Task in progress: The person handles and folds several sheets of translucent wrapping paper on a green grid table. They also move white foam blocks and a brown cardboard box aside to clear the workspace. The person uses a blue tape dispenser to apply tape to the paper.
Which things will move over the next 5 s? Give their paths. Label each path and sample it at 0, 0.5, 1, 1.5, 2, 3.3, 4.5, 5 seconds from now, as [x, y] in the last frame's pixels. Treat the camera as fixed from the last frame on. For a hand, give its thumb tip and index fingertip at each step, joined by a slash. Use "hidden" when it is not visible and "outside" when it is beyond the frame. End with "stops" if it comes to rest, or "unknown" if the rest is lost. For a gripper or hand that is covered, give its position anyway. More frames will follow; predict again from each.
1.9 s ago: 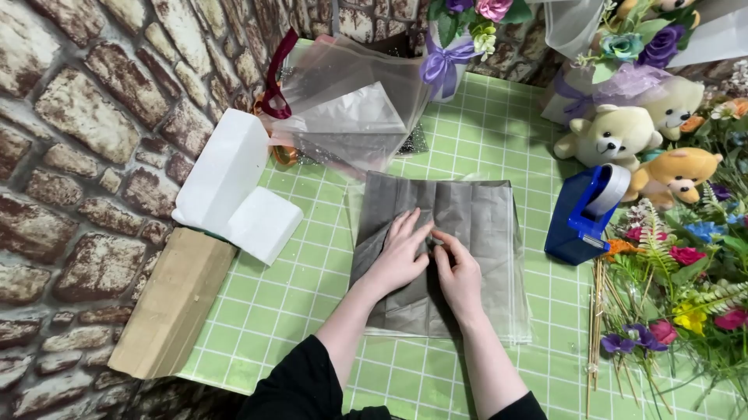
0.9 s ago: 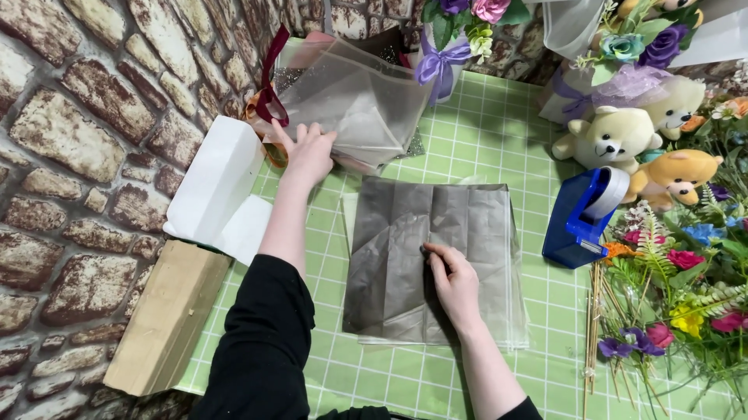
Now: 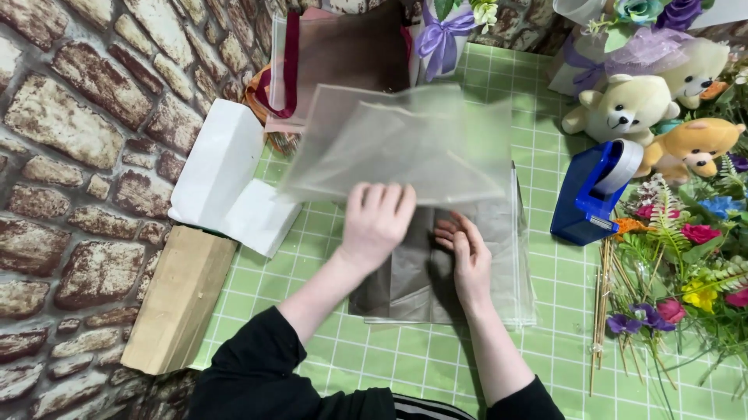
translucent wrapping sheets: [400, 146] [447, 206] [465, 210] [450, 216] [422, 223] [417, 224] [429, 227] [435, 209]
black speckled mesh: [382, 179] [366, 210] [382, 261] [388, 258] [433, 299] [630, 335] [331, 77] [324, 78]
cream teddy bouquet with purple bow: [450, 21] [450, 21] [450, 21] [450, 21] [450, 21] [450, 21] [450, 21] outside
left hand: [409, 195]/[408, 192] [432, 249]/[433, 221] [378, 200]/[354, 172] [359, 196]/[356, 174] [369, 204]/[344, 168] [428, 231]/[411, 171] [337, 95]/[286, 73] [427, 65]/[395, 24]
right hand: [459, 234]/[450, 216] [474, 232]/[494, 209] [511, 229]/[518, 215] [487, 227]/[506, 214] [513, 246]/[477, 215] [738, 357]/[719, 329] [425, 270]/[442, 226] [540, 158]/[543, 127]

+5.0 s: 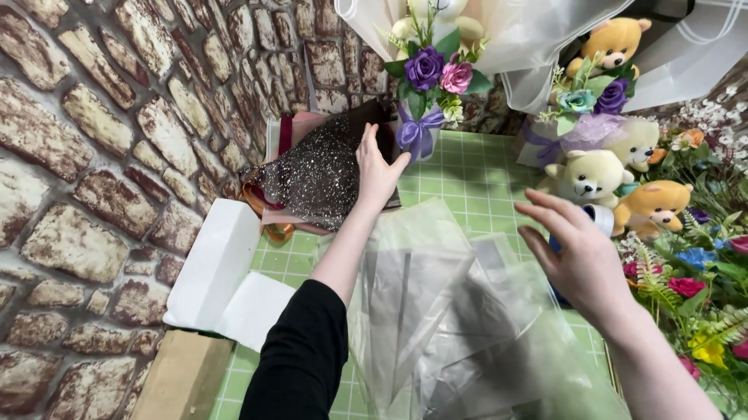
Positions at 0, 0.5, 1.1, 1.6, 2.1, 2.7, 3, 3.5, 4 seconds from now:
left hand: [406, 154]/[375, 124] [424, 101]/[399, 66] [422, 113]/[404, 74] [429, 110]/[406, 80] [428, 109]/[406, 92] [420, 110]/[407, 93] [428, 109]/[407, 85] [434, 111]/[410, 87] [420, 111]/[404, 78]
right hand: [521, 232]/[518, 206] [462, 29]/outside [450, 33]/outside [453, 43]/outside [478, 67]/[446, 33] [446, 33]/[457, 36] [459, 27]/[474, 4] [451, 37]/[443, 7] [432, 67]/[435, 66]

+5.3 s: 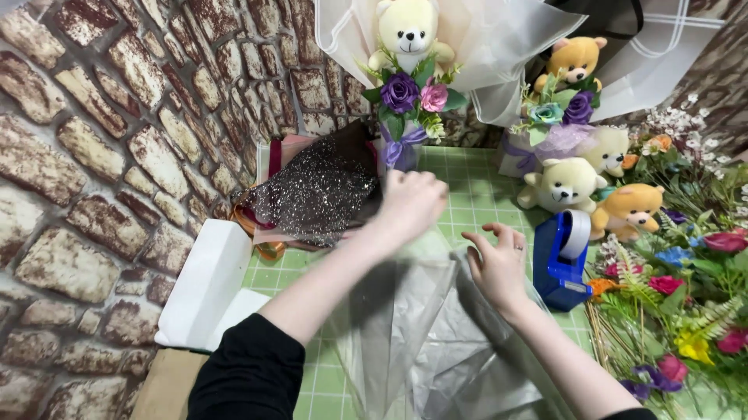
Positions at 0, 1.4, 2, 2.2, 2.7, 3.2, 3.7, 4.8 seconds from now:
translucent wrapping sheets: [415, 321] [425, 313] [426, 320] [426, 319] [422, 309] [420, 313] [404, 305] [313, 352]
brown cardboard box: [169, 387] [169, 387] [169, 387] [169, 387] [169, 387] [169, 387] outside [397, 365]
left hand: [443, 200]/[439, 198] [406, 303]/[393, 285] [406, 300]/[407, 299] [407, 307]/[410, 287] [420, 307]/[393, 275] [365, 306]/[336, 272] [215, 413]/[134, 390] [388, 372]/[348, 316]
right hand: [472, 250]/[466, 237] [486, 294]/[489, 287] [503, 293]/[520, 276] [425, 336]/[443, 286] [449, 315]/[465, 282] [504, 307]/[532, 272] [475, 304]/[508, 274] [419, 370]/[426, 312]

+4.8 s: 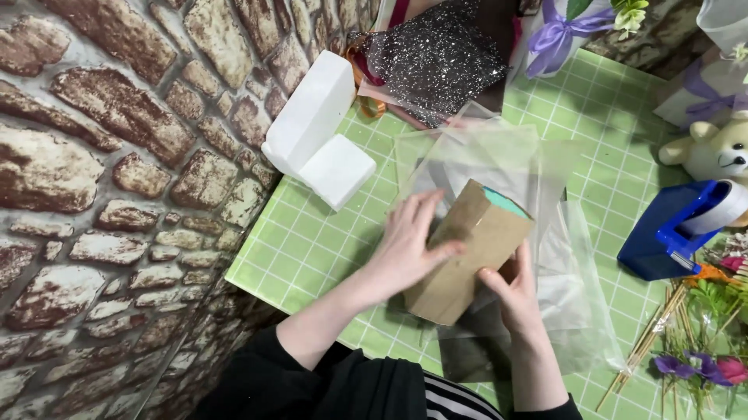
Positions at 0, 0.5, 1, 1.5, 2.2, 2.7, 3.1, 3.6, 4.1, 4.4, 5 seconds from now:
translucent wrapping sheets: [479, 175] [479, 175] [479, 175] [479, 175] [479, 175] [479, 175] [479, 175] [479, 175] [593, 226] [589, 197] [629, 197]
dark grey wrapping sheet stack: [497, 321] [497, 321] [497, 321] [497, 321] [497, 321] [497, 321] [497, 321] [497, 321] [495, 326] [496, 298] [502, 294]
brown cardboard box: [470, 253] [512, 240] [520, 238] [524, 237] [524, 238] [532, 238] [601, 235] [569, 233] [492, 197] [495, 161] [429, 155]
large white foam block: [310, 111] [314, 108] [347, 128] [318, 134] [327, 134] stops
small white foam block: [339, 171] [339, 171] [339, 171] [339, 171] [406, 236] [309, 113] stops
left hand: [471, 253]/[444, 193] [315, 149]/[277, 109] [337, 173]/[325, 137] [325, 158]/[330, 143] [421, 269]/[412, 209] [345, 149]/[313, 94] [363, 129]/[362, 109] [446, 196]/[447, 173] [485, 229]/[474, 163] [468, 216]/[469, 134] [441, 170]/[411, 129]
right hand: [482, 267]/[510, 222] [537, 250]/[557, 218] [544, 250]/[560, 223] [548, 251]/[565, 224] [546, 250]/[564, 223] [558, 256]/[576, 230] [618, 257]/[639, 228] [597, 244]/[613, 224] [489, 282]/[525, 237] [503, 216]/[544, 188] [562, 253]/[599, 224]

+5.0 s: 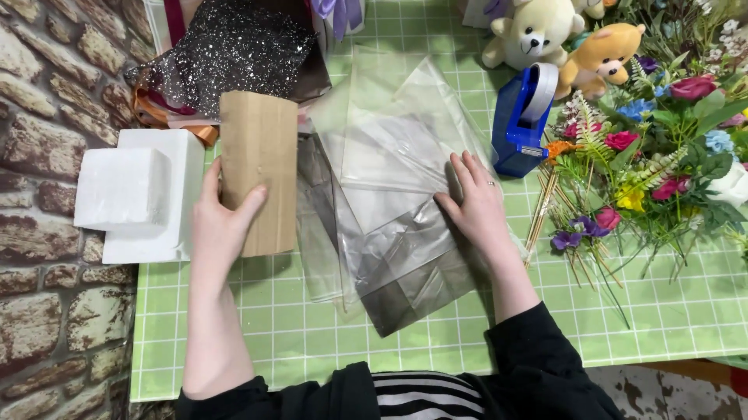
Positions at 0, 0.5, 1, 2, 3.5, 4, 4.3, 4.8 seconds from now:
translucent wrapping sheets: [400, 157] [394, 162] [402, 150] [389, 164] [390, 176] [388, 184] stops
brown cardboard box: [258, 173] [249, 189] stops
left hand: [268, 188]/[222, 158] [222, 186]/[202, 172] [401, 189]/[404, 181] [391, 198]/[398, 167] [399, 223]/[398, 179] [402, 232]/[407, 185] stops
right hand: [438, 196]/[453, 155] [451, 181]/[464, 173] [456, 183]/[466, 175] [417, 211]/[418, 186] [406, 224]/[406, 190] [465, 180]/[461, 168] [541, 146]/[540, 147] [534, 140]/[537, 142]

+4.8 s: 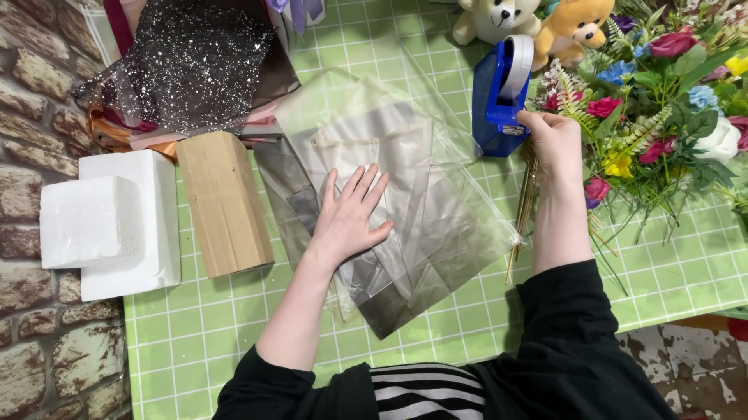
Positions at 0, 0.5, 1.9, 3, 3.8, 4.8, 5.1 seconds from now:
bundle of wooden sticks: [524, 208] [524, 208] [524, 208] [524, 208] [522, 193] [545, 179] [541, 194]
left hand: [390, 227]/[386, 176] [389, 226]/[386, 177] [391, 225]/[385, 175] [391, 187]/[382, 152] [393, 191]/[383, 155] [399, 194]/[383, 155] [403, 196]/[383, 158]
right hand: [514, 116]/[518, 117] [525, 143]/[525, 146] [401, 140]/[386, 134] [391, 148]/[379, 138] [498, 220]/[510, 215] [552, 179]/[562, 170] [426, 162]/[407, 152]

